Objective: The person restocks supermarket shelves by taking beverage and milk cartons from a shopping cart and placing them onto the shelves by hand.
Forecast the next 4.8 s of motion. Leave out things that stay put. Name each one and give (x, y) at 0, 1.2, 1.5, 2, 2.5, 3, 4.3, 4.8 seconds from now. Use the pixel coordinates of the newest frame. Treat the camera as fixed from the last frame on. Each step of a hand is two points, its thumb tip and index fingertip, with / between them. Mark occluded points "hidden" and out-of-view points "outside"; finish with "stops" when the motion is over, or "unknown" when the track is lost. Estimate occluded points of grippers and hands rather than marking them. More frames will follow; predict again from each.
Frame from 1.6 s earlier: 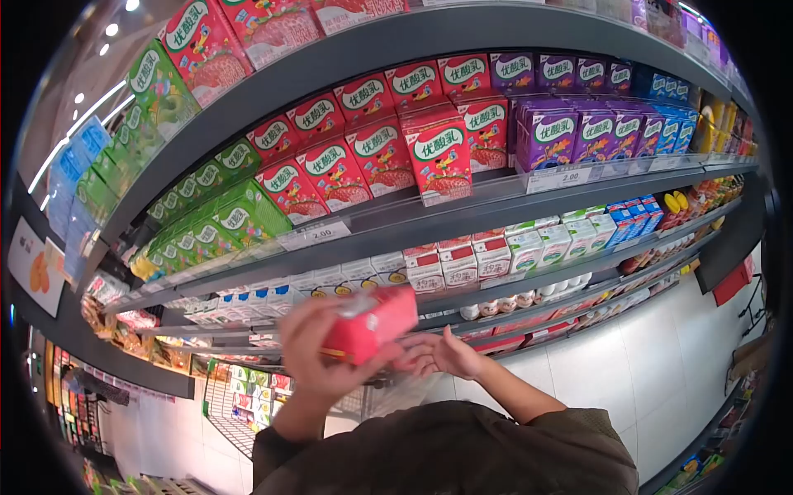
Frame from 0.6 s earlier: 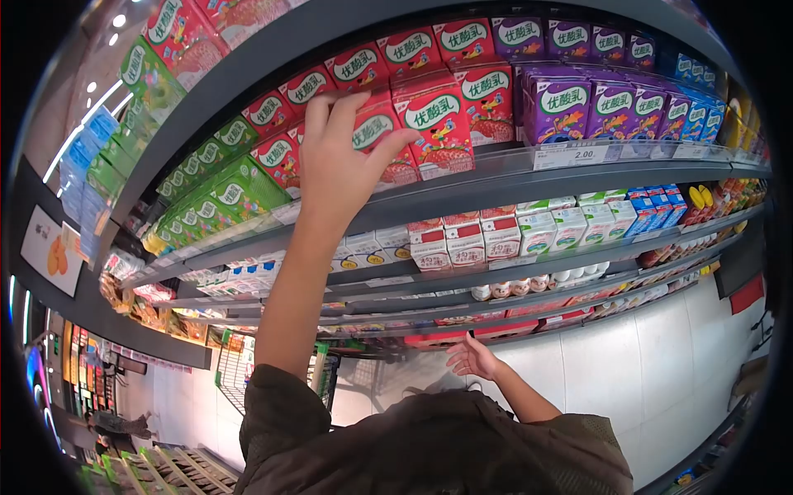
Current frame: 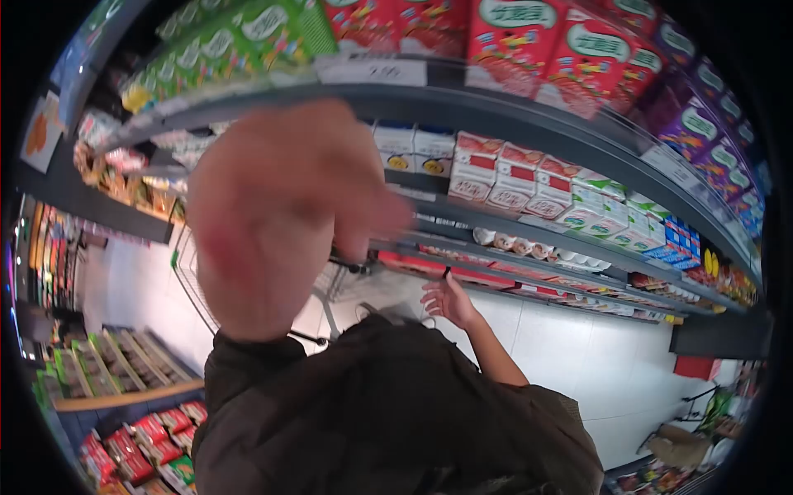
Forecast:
dark-framed eyeglasses: hidden hidden hidden hidden (416, 287) (362, 290) (357, 291) (342, 278)
left hand: (233, 306)/(355, 167) (155, 369)/(159, 316) (231, 444)/(258, 402) (194, 380)/(216, 374) (325, 297)/(321, 276) (344, 288)/(344, 284) (340, 289)/(338, 286) (316, 281)/(314, 277)
right hand: (449, 273)/(423, 289) (603, 428)/(594, 407) (608, 483)/(580, 481) (587, 407)/(600, 361) (563, 343)/(592, 320) (522, 404)/(527, 422) outside/(548, 459) (508, 448)/(539, 404)

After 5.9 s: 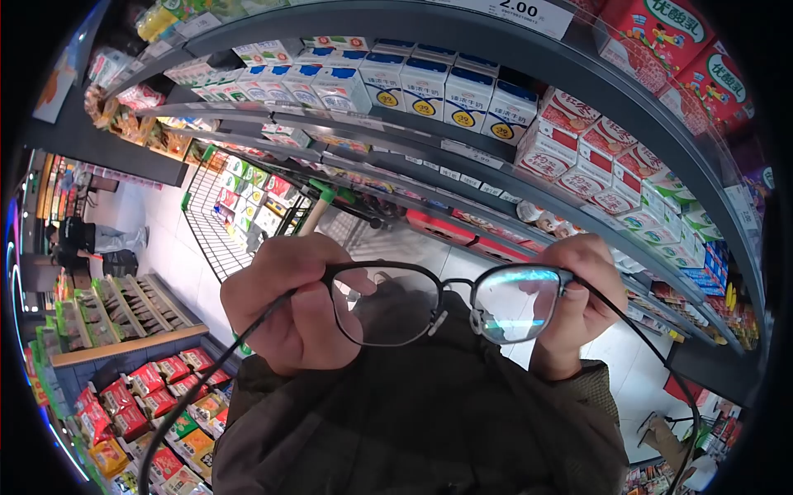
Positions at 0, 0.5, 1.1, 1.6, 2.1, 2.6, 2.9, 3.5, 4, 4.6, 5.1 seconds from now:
red strawberry drink carton: (280, 187) (280, 187) (280, 187) (280, 187) (280, 187) (280, 187) (280, 187) (287, 190) (276, 188) (255, 173) (415, 191)
dark-framed eyeglasses: (456, 291) (520, 414) hidden hidden hidden hidden hidden hidden hidden hidden hidden
left hand: (304, 287)/(293, 260) (274, 406)/(303, 389) (364, 428)/(360, 423) (331, 308)/(328, 305) (270, 227)/(269, 231) (276, 240)/(278, 249) (279, 201)/(285, 207) (278, 181)/(288, 180) (279, 176)/(284, 180) (251, 176)/(255, 174) (402, 217)/(388, 141)
right hand: (558, 284)/(563, 250) (637, 404)/(623, 348) (657, 441)/(652, 406) (678, 437)/(665, 394) (338, 244)/(346, 238) (287, 217)/(295, 215) (297, 224)/(308, 223) (299, 224)/(307, 220) (306, 228)/(308, 226) (299, 196)/(310, 195) (409, 223)/(418, 164)

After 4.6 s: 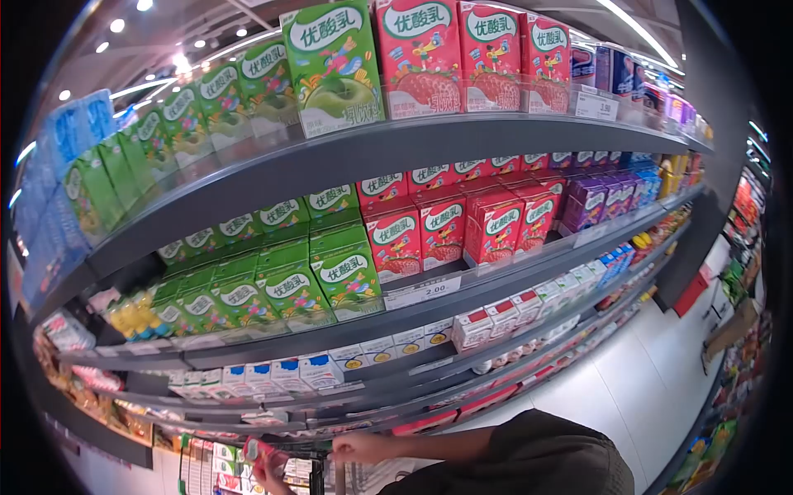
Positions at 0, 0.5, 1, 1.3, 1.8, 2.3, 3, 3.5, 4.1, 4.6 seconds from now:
red strawberry drink carton: (264, 454) (435, 409) (513, 356) (472, 239) (459, 246) stops
left hand: (263, 457)/(263, 454) (440, 424)/(407, 395) (520, 377)/(505, 330) (480, 265)/(467, 207) (458, 243)/(456, 202) (498, 356)/(497, 343) outside outside (248, 484)/(247, 491) (230, 473)/(230, 483)
right hand: (331, 458)/(335, 454) (446, 424)/(427, 396) (514, 384)/(500, 360) (508, 386)/(504, 389) (518, 417)/(519, 430) (522, 426)/(525, 429) (481, 431)/(481, 430) (330, 468)/(333, 465) (337, 485)/(344, 479) (331, 487)/(337, 480)

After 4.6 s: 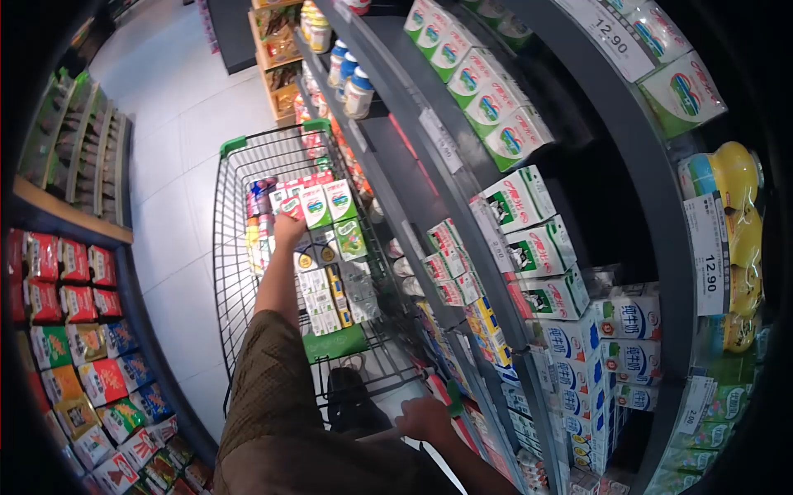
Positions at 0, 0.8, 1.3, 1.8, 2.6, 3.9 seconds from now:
red strawberry drink carton: (291, 210) (265, 217) (323, 292) (473, 433) outside (675, 446)
left hand: (307, 216)/(287, 216) (281, 215)/(259, 209) (351, 281)/(348, 257) (491, 464)/(509, 416) unknown
right hand: (400, 417)/(409, 414) (402, 420)/(407, 415) (405, 416)/(406, 410) (460, 468)/(484, 432) outside outside

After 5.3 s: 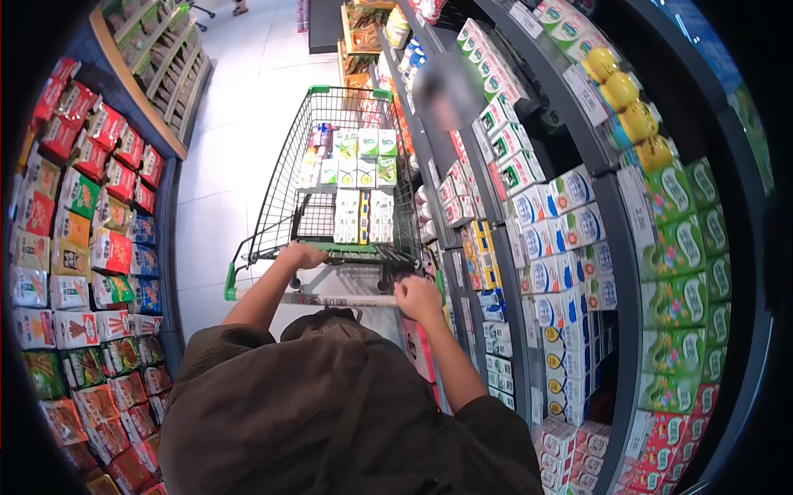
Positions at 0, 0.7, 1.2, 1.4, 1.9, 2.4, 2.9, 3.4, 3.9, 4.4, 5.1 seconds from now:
green drink carton: (387, 171) (387, 171) (387, 171) (387, 174) (386, 180) (395, 210) (513, 330) (737, 386) hidden hidden hidden
left hand: (326, 257)/(317, 255) (385, 186)/(376, 191) (392, 171)/(389, 176) (390, 173)/(388, 180) (384, 179)/(386, 189) (373, 221)/(381, 212) (499, 310)/(514, 287) unknown
right hand: (396, 286)/(405, 290) (385, 286)/(408, 299) (389, 286)/(406, 297) (387, 289)/(406, 295) (386, 289)/(405, 294) (402, 266)/(413, 261) (486, 345)/(502, 318) (581, 440)/(599, 435) (600, 465)/(616, 468) (591, 461)/(608, 455) (594, 459)/(610, 454)

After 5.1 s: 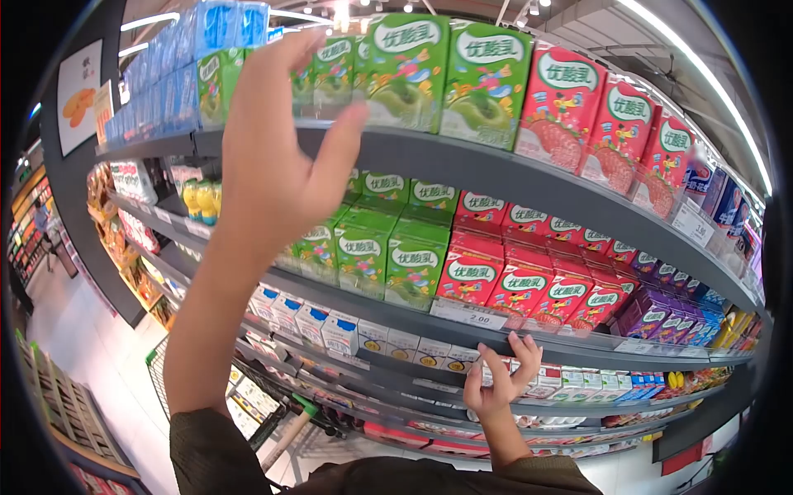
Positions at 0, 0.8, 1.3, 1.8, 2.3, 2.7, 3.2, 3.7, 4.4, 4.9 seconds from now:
green drink carton: hidden (193, 377) (193, 377) (193, 377) (193, 377) (199, 376) (199, 377) (200, 393) (185, 360) (165, 245)
left hand: (358, 111)/(328, 40) (235, 451)/(231, 455) (233, 450)/(234, 454) (236, 450)/(236, 452) (201, 384)/(198, 390) (203, 375)/(205, 382) (202, 377)/(204, 384) (193, 391)/(195, 389) (180, 367)/(178, 355) (148, 250)/(134, 215)
right hand: (478, 368)/(482, 349) (278, 418)/(275, 402) (275, 418)/(279, 415) (278, 419)/(285, 418) (283, 419)/(286, 417) (287, 419)/(290, 418) stops

